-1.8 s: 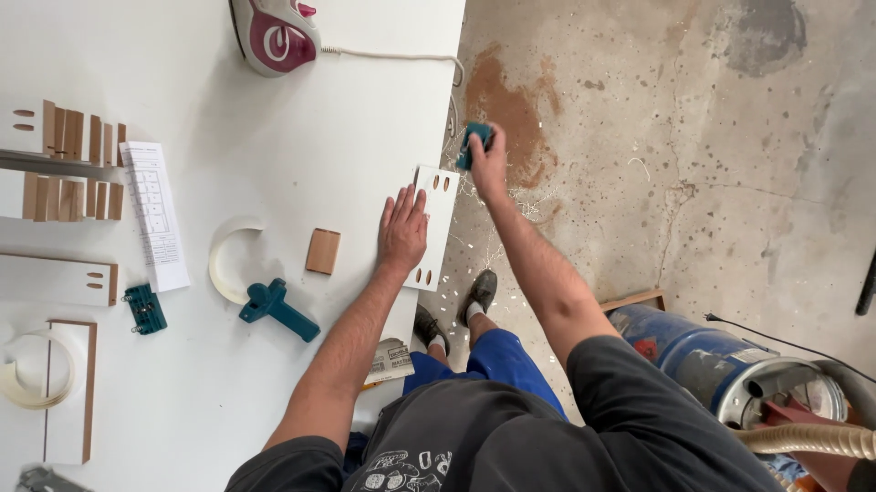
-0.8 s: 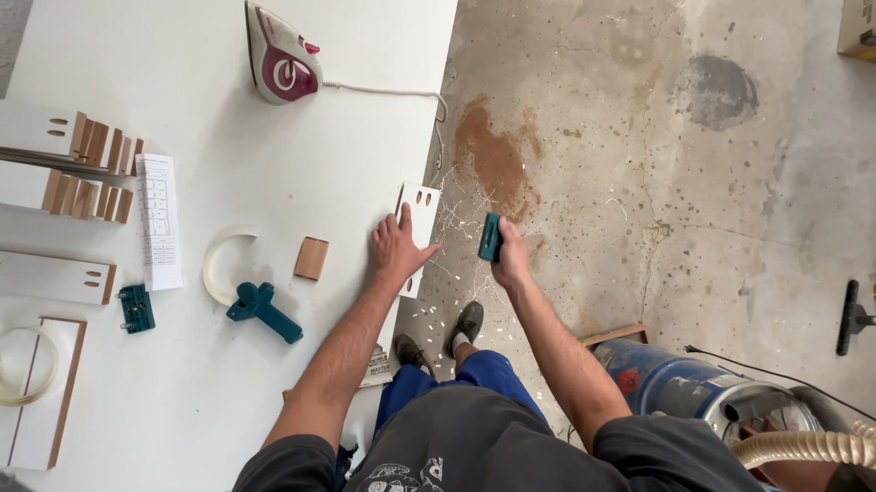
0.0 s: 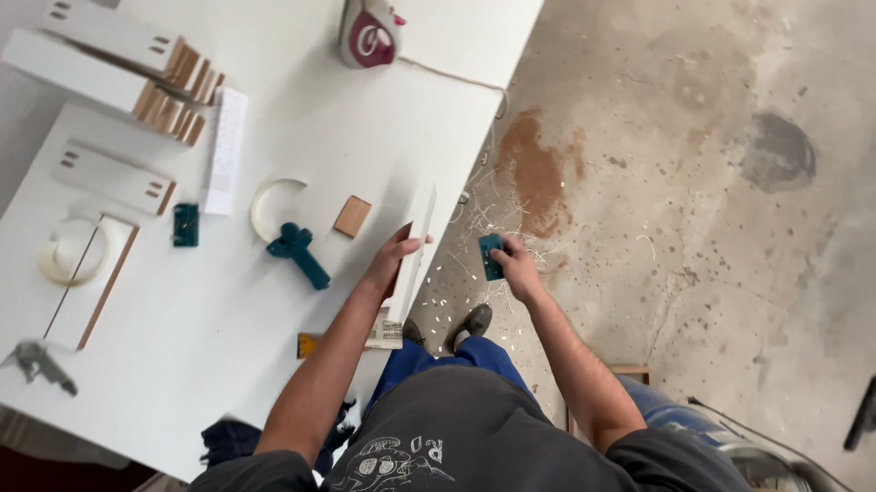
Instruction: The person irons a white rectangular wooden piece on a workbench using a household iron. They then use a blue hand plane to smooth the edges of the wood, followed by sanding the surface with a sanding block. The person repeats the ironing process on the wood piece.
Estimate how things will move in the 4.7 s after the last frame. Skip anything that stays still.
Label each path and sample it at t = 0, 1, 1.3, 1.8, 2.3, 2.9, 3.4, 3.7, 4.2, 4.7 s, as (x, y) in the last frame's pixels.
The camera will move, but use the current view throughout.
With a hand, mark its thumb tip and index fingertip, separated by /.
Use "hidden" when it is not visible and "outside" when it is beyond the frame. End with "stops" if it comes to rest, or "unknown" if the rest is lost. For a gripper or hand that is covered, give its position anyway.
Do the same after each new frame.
white board with pocket holes and groove: (409, 251) (242, 344) (225, 318) (221, 318) (211, 328) (211, 328) (211, 328) (229, 316) (363, 254) (438, 212)
teal edge trimmer plane: (491, 257) (367, 173) stops
small brown wooden block: (352, 216) (343, 247) (366, 326) (370, 313) (376, 295) (367, 303) (375, 279) (437, 265) (486, 281) (467, 281)
piece of sandpaper: (385, 329) (385, 329) (364, 323) (417, 283) (382, 286) (379, 293) (384, 286) (444, 261) (490, 282) (464, 284)
left hand: (424, 244)/(424, 225) (275, 334)/(217, 325) (253, 308)/(195, 299) (255, 299)/(189, 295) (355, 288)/(368, 273) (366, 303)/(369, 290) (302, 296)/(296, 272) (257, 303)/(203, 298) (385, 262)/(358, 224) (455, 214)/(438, 182)
right hand: (488, 251)/(490, 237) (364, 262)/(354, 238) (379, 345)/(374, 316) (430, 291)/(385, 287) (378, 317)/(373, 280) (370, 342)/(357, 271) (374, 294)/(380, 262) (453, 247)/(434, 241) (500, 271)/(500, 258) (463, 290)/(473, 274)

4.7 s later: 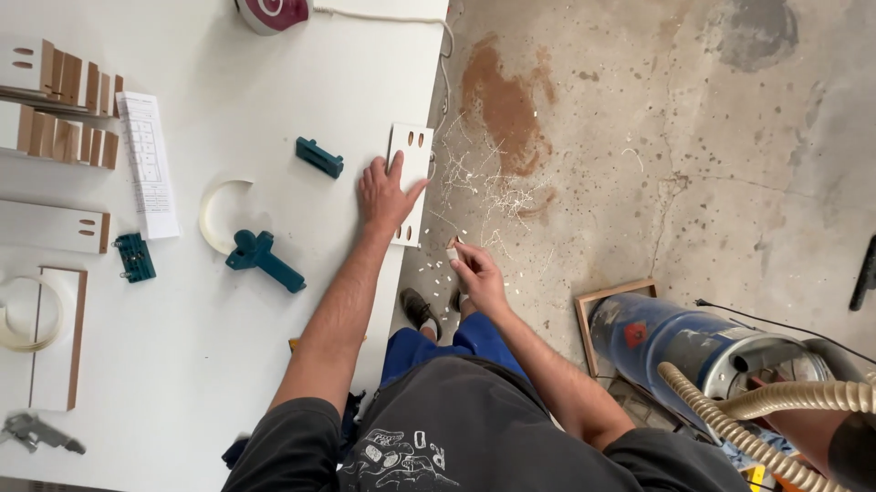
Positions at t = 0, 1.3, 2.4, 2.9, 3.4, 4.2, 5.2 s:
small brown wooden block: (454, 253) (416, 217) (428, 134) (426, 121) (418, 167) (422, 116) (388, 253)
piece of sandpaper: (453, 254) (419, 214) (430, 130) (427, 115) (419, 161) (420, 109) (393, 250)
left hand: (427, 182)/(400, 151) (401, 170)/(399, 149) (399, 168)/(401, 150) (398, 167)/(399, 150) stops
right hand: (453, 262)/(460, 243) (418, 239)/(415, 225) (426, 153)/(421, 142) (425, 138)/(421, 125) (417, 191)/(411, 182) (422, 133)/(416, 119) (360, 307)/(359, 292)

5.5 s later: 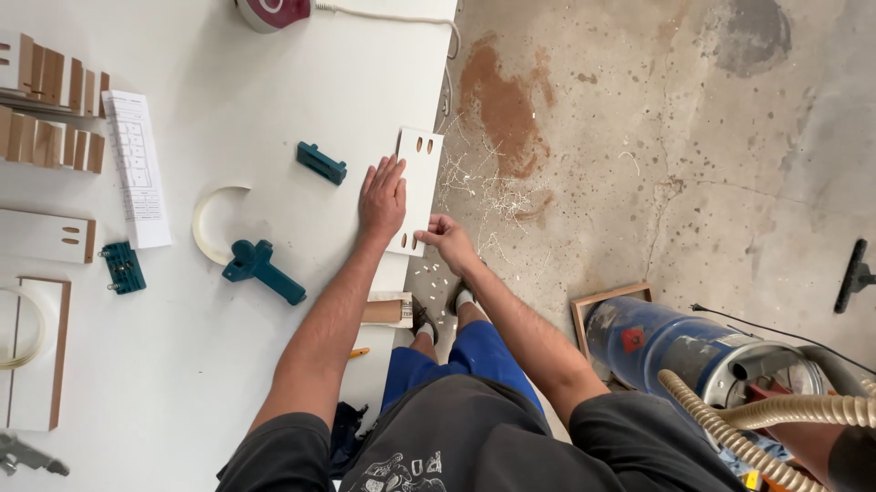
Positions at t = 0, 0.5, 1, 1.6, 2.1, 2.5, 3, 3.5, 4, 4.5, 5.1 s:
white board with pocket holes and groove: (413, 193) (470, 246) (437, 195) (439, 192) (416, 187) stops
small brown wooden block: (383, 312) (383, 312) (383, 312) (383, 312) (383, 312) (409, 294) (441, 271) (426, 242) (429, 222) (426, 214) (436, 164)
piece of sandpaper: (391, 310) (391, 310) (391, 310) (391, 310) (391, 310) (414, 294) (441, 275) (430, 240) (433, 216) (431, 208) (439, 159)
left hand: (404, 178)/(404, 159) (476, 243)/(456, 250) (429, 182)/(424, 197) (411, 180)/(407, 175) (419, 183)/(410, 156) (419, 179)/(408, 153) (419, 181)/(410, 155) (410, 178)/(408, 156) stops
right hand: (411, 236)/(419, 222) (530, 139)/(501, 146) (438, 335)/(439, 268) (443, 198)/(448, 190) (425, 191)/(445, 187) (387, 322)/(380, 305) (446, 268)/(443, 250) (425, 261)/(427, 244) (429, 244)/(426, 228) (432, 233)/(427, 221) (437, 184)/(433, 168)

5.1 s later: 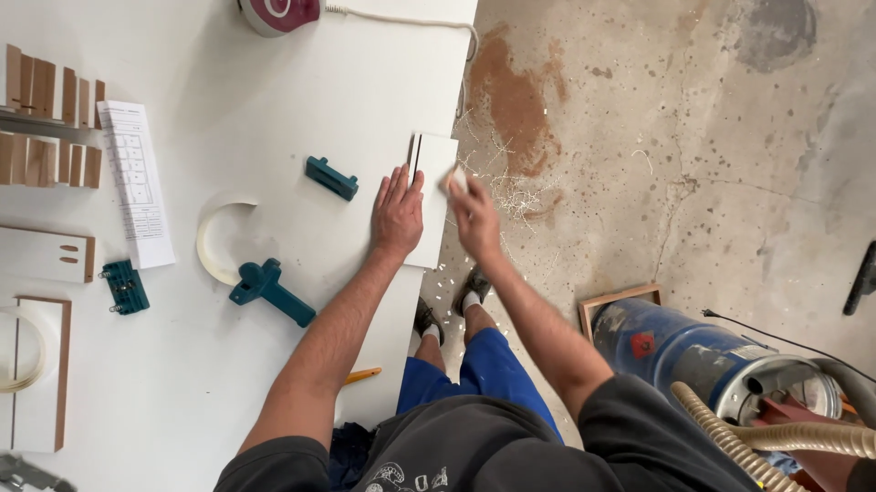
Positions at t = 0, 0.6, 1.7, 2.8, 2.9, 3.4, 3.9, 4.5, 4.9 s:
small brown wooden block: (452, 180) (447, 205) (449, 160) (441, 191) (450, 125) (445, 129) (446, 123) (433, 189) (392, 333)
piece of sandpaper: (457, 179) (452, 203) (455, 157) (446, 190) (456, 123) (450, 127) (451, 121) (439, 188) (396, 335)
left hand: (423, 192)/(422, 172) (425, 195)/(424, 175) (415, 191)/(421, 174) (412, 191)/(421, 174) (411, 190)/(421, 174) (409, 191)/(417, 172) (410, 196)/(419, 173) (404, 196)/(416, 174) (417, 193)/(419, 173)
right hand: (451, 199)/(448, 183) (448, 222)/(444, 208) (451, 176)/(443, 166) (448, 209)/(439, 200) (452, 142)/(446, 130) (442, 189)/(436, 180) (447, 143)/(443, 126) (436, 199)/(436, 190) (386, 319)/(383, 312)

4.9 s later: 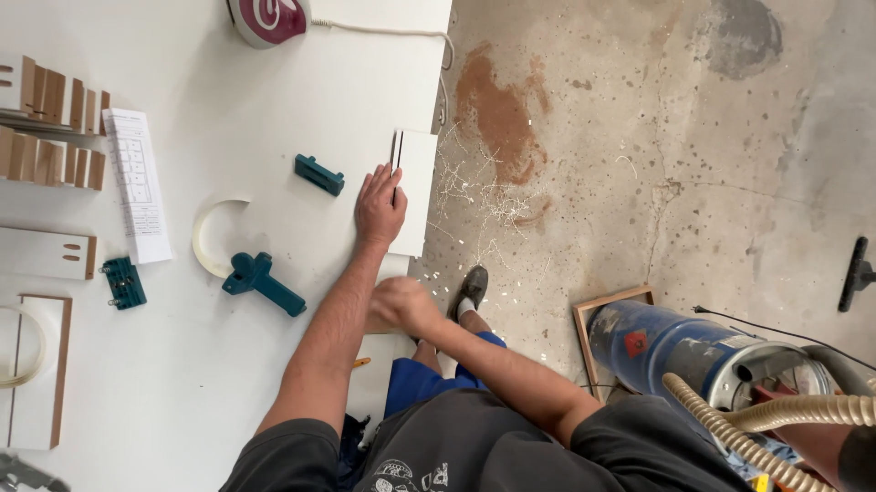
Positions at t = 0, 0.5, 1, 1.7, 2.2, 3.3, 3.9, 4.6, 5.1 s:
white board with pocket holes and groove: (409, 193) (452, 223) (463, 267) (475, 163) (486, 167) (146, 103) outside outside outside
white board with pocket holes and groove: (45, 253) (45, 253) (45, 253) (45, 253) (45, 253) (45, 253) (45, 253) (12, 246) (109, 211)
left hand: (400, 187)/(400, 168) (459, 225)/(441, 228) (466, 282)/(447, 286) (475, 180)/(475, 199) (500, 171)/(490, 189) (218, 156)/(199, 164) (255, 281)/(257, 282) (67, 224)/(15, 262) (146, 235)/(131, 212)
right hand: (372, 304)/(370, 297) (457, 237)/(445, 254) (639, 159)/(582, 151) (546, 234)/(522, 228) (535, 138)/(530, 45) (215, 127)/(172, 68) outside (358, 148)/(380, 152) (258, 163)/(269, 162)

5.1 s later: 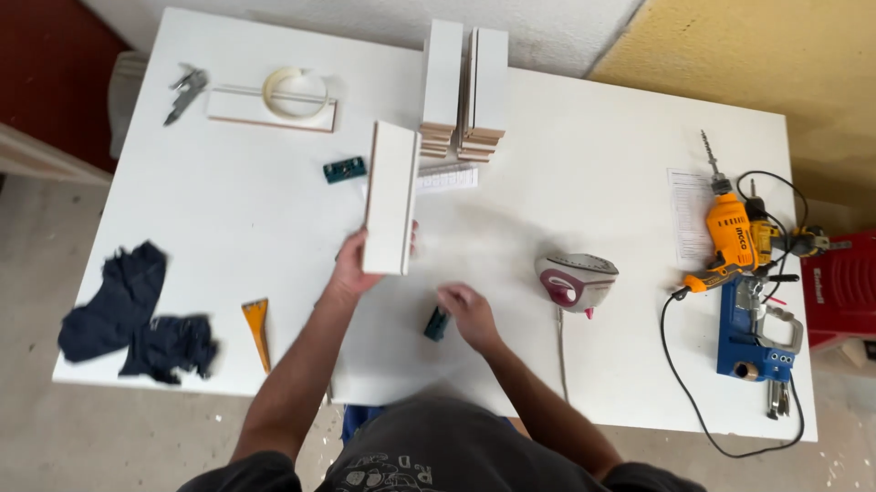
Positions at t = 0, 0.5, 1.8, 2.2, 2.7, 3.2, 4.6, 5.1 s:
white board with pocket holes and groove: (391, 198) (495, 342) (448, 326) stops
short strip of white edge banding: (389, 225) (389, 225) (384, 215) (401, 210) (450, 411) (456, 331) stops
left hand: (374, 226)/(392, 208) (460, 379)/(463, 366) (392, 359)/(381, 338) (350, 331)/(354, 328) (419, 419)/(421, 408) (406, 346)/(402, 337) (406, 306)/(402, 299) (425, 178)/(431, 167)
right hand: (436, 293)/(439, 293) (500, 363)/(500, 347) (408, 239)/(417, 235) (431, 231)/(432, 231) (502, 399)/(499, 381) (508, 324)/(505, 318) (502, 321)/(502, 316) (507, 318)/(509, 312)

